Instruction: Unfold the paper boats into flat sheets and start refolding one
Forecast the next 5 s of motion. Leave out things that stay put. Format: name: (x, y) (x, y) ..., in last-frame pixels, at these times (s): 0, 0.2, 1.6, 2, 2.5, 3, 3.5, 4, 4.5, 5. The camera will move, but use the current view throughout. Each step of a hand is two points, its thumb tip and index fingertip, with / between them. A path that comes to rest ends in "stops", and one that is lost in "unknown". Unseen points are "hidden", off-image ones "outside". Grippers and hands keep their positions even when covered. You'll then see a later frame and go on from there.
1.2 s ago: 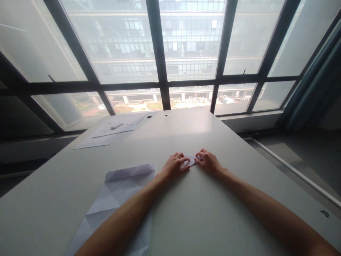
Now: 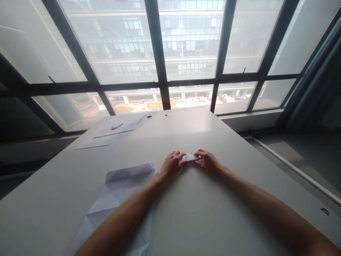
left hand: (187, 161)/(187, 155) (187, 159)/(188, 155) (188, 164)/(189, 159) (189, 165)/(189, 161) (188, 164)/(190, 162) (189, 166)/(189, 161) (189, 165)/(189, 162) (189, 165)/(190, 160) stops
right hand: (195, 161)/(194, 158) (195, 160)/(194, 156) (192, 164)/(191, 165) (192, 164)/(190, 157) (191, 166)/(190, 159) unknown

